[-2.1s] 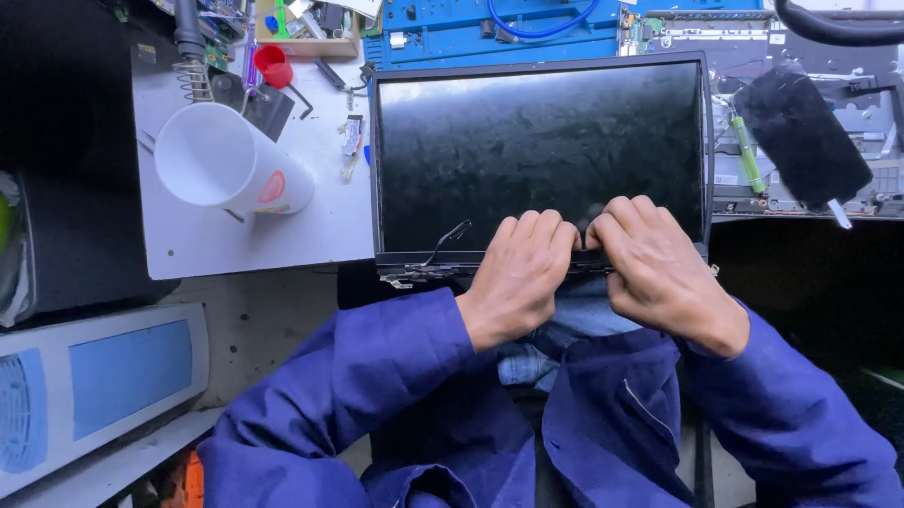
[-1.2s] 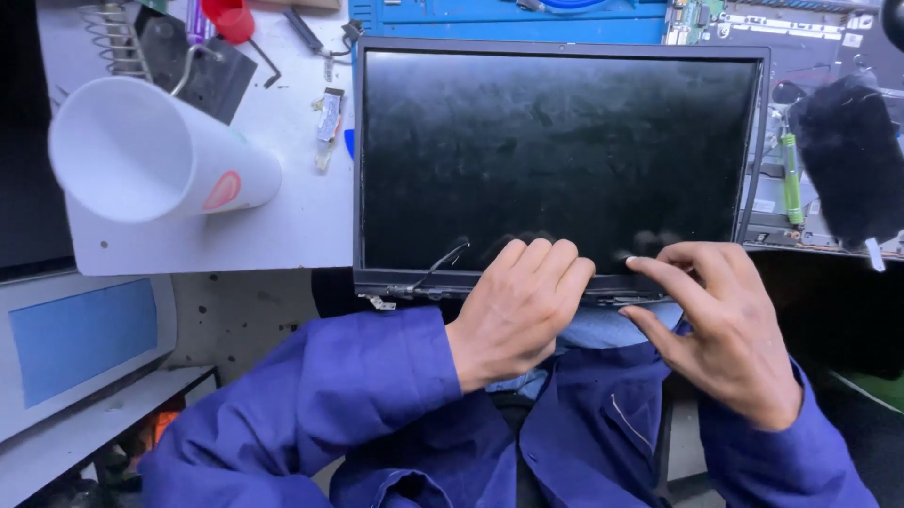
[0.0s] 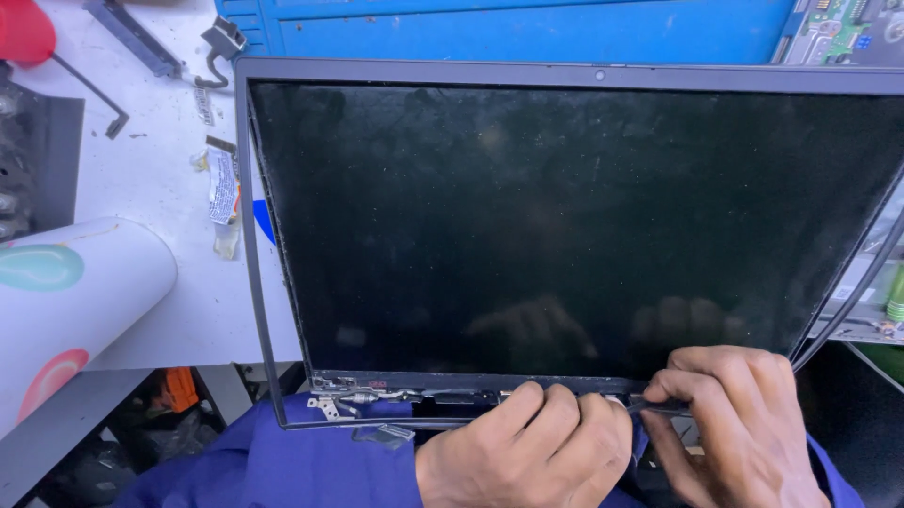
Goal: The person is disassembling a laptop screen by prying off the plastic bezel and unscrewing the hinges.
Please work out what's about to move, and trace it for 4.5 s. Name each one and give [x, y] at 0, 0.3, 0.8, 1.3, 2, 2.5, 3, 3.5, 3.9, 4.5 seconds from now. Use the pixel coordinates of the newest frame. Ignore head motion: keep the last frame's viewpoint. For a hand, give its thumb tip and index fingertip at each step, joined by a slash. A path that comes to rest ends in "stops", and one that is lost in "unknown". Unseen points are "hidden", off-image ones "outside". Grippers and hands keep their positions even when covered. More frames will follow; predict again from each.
black plastic screen bezel: [459, 423] [459, 436] [500, 471] [495, 475] [534, 472] [528, 382] [518, 351] [519, 365] [523, 365] [526, 363]
laptop screen assembly with hinges: [565, 233] [569, 240] [570, 305] [542, 347] [563, 362] [566, 279] [564, 240] [565, 257] stops
left hand: [626, 417]/[608, 413] [630, 424]/[618, 418] outside/[617, 466] outside/[605, 478] outside [624, 412]/[657, 418] [624, 392]/[673, 397] [636, 391]/[691, 380] [645, 390]/[695, 386] [636, 389]/[689, 391]
right hand: [648, 403]/[655, 392] [637, 417]/[657, 388] [636, 412]/[665, 388] [619, 407]/[640, 386] [685, 469]/[688, 473] [840, 393]/[859, 362] [779, 362]/[809, 347] [823, 393]/[867, 371] [718, 429]/[755, 394] [783, 435]/[750, 393]

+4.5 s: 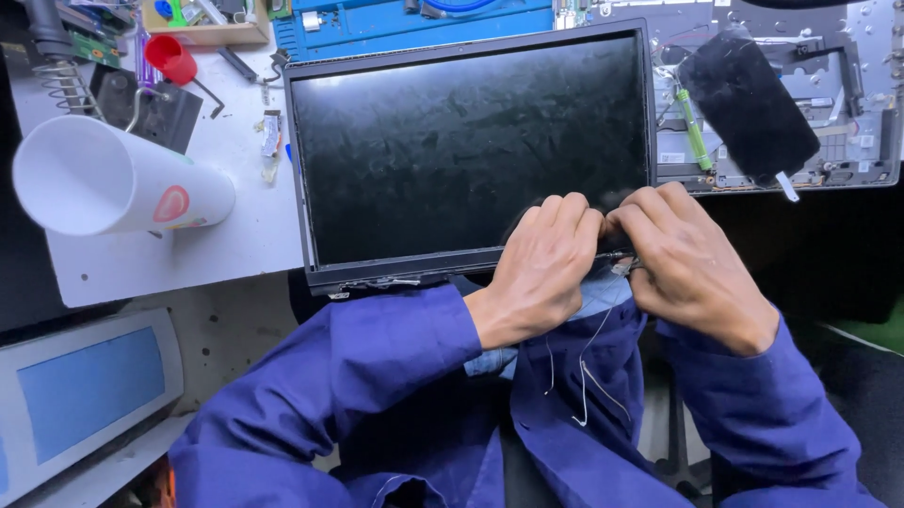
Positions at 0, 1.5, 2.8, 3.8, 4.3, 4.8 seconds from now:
black plastic screen bezel: [473, 260] [461, 260] [457, 238] [462, 249] [465, 249] [459, 242]
left hand: [555, 266]/[582, 245] [596, 258]/[595, 238] [588, 258]/[614, 261] [576, 256]/[578, 237] [580, 264]/[583, 240] [586, 259]/[594, 235]
right hand: [658, 266]/[621, 236] [591, 296]/[605, 232] [571, 301]/[601, 308] [577, 308]/[586, 287] [580, 310]/[590, 284] [575, 304]/[586, 304]

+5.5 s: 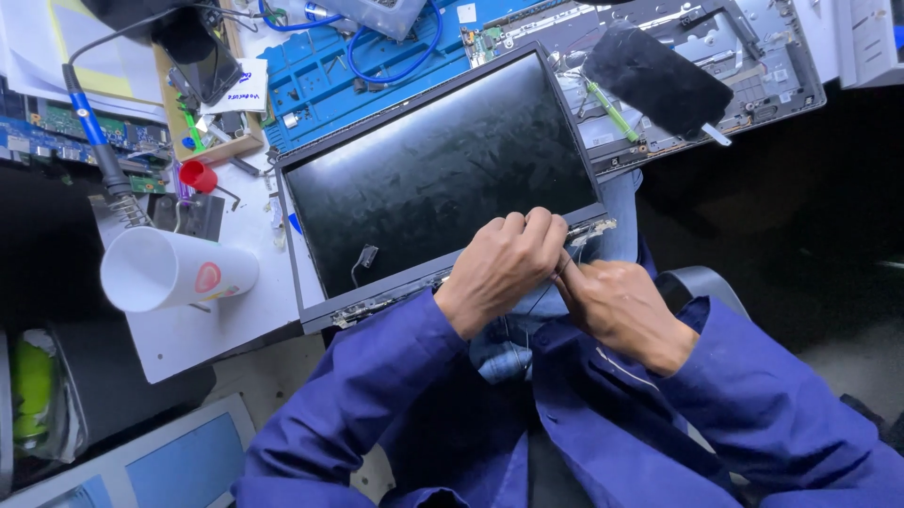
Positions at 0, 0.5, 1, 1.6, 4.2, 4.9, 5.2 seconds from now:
black plastic screen bezel: [445, 262] [452, 264] [460, 268] [456, 276] hidden [465, 258] [450, 267]
left hand: [534, 244]/[546, 224] [586, 219]/[559, 222] [572, 220]/[560, 216] [576, 223]/[565, 219] [367, 106]/[323, 80] [573, 230]/[569, 228] [578, 230]/[561, 213]
right hand: [554, 281]/[559, 257] [556, 298]/[577, 297] [568, 306]/[576, 298] [585, 313]/[589, 315] unknown

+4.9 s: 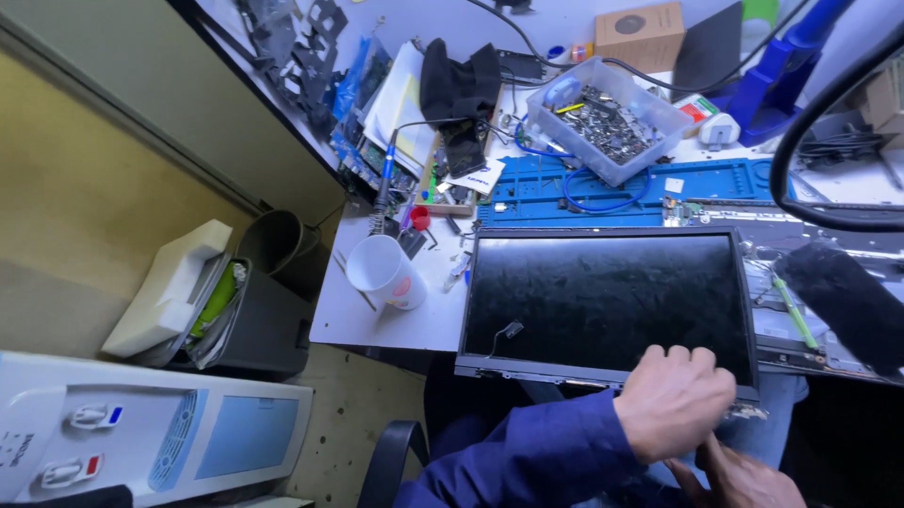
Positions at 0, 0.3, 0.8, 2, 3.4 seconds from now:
left hand: [712, 398]/[707, 395] [717, 401]/[703, 377] [722, 404]/[708, 385] [732, 374]/[700, 371] [725, 421]/[737, 393]
right hand: [674, 474]/[687, 416] [667, 466]/[686, 426] [665, 467]/[688, 464] [672, 459]/[691, 459] [661, 461]/[675, 456]

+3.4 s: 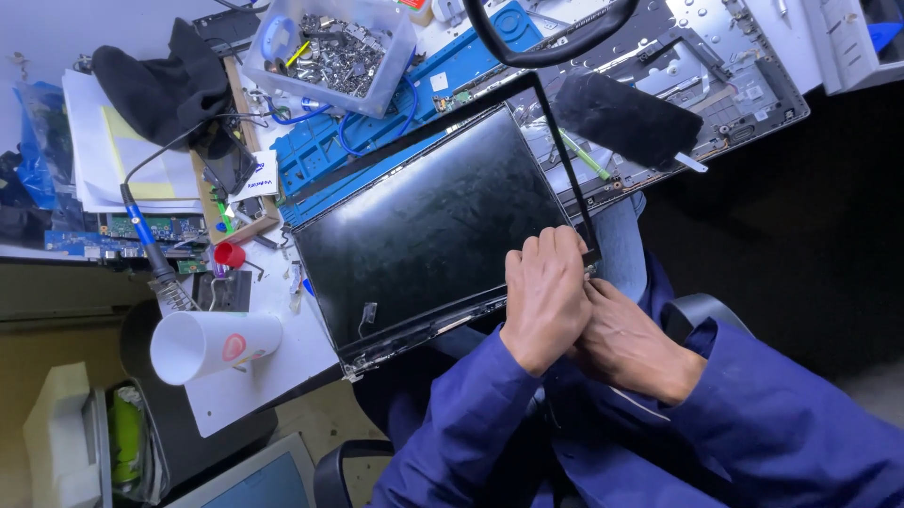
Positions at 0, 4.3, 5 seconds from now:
laptop screen assembly with hinges: [438, 233] [408, 251] [417, 251]
left hand: [580, 285]/[574, 257] [384, 373]/[386, 374] [393, 382]/[392, 374]

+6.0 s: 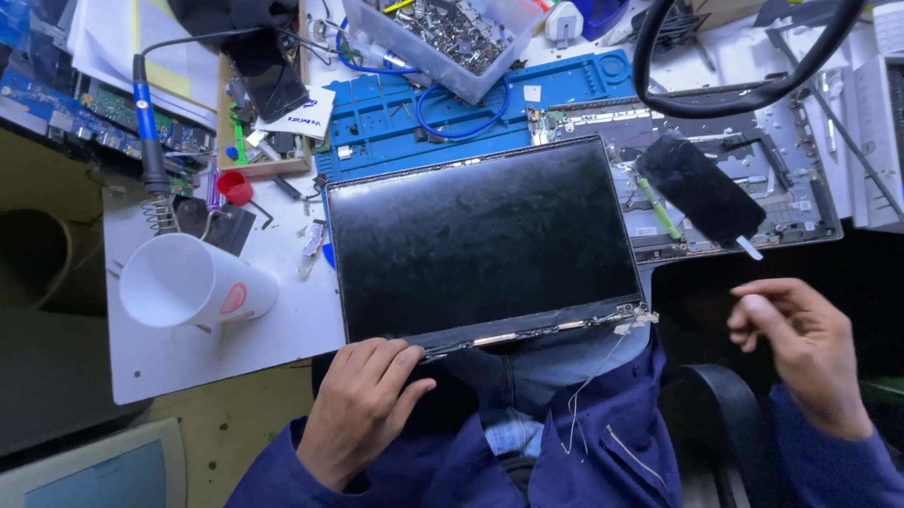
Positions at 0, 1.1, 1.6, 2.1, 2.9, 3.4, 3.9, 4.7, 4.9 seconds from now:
laptop screen assembly with hinges: [483, 250] [492, 249] [486, 245] [492, 248] [472, 246] [478, 244] [494, 244] [523, 249] [513, 245]
green precision screwdriver: [658, 207] [658, 207] [555, 340] [567, 337] [616, 317] [648, 288] [735, 319] [705, 301] [673, 305]
left hand: [432, 376]/[420, 352] [379, 366]/[368, 338] [361, 370]/[365, 353] [363, 364]/[364, 373] [346, 371]/[354, 343] [357, 373]/[350, 344] [389, 371]/[354, 314] [470, 210]/[471, 164] [443, 167]/[448, 150]

